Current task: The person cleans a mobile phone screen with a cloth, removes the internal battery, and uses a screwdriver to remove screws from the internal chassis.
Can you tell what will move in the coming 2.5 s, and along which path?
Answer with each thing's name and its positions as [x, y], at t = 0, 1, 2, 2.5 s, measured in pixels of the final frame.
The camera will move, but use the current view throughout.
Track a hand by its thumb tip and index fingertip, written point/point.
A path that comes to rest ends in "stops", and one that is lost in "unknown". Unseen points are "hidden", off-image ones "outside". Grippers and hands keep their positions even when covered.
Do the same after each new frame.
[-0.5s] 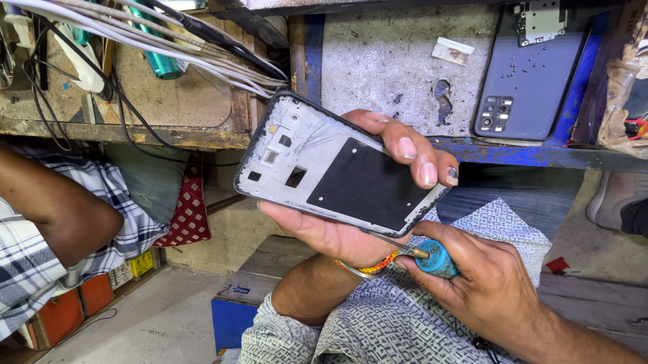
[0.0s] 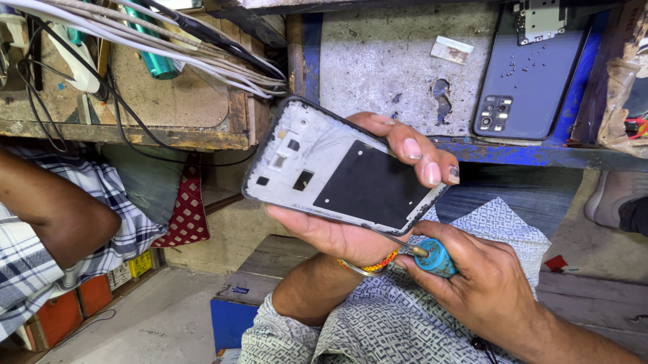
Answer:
blue-handled screwdriver: [425, 255] [421, 247] stops
left hand: [259, 214]/[375, 150] [289, 231]/[386, 145] [263, 232]/[364, 142] [288, 224]/[374, 132]

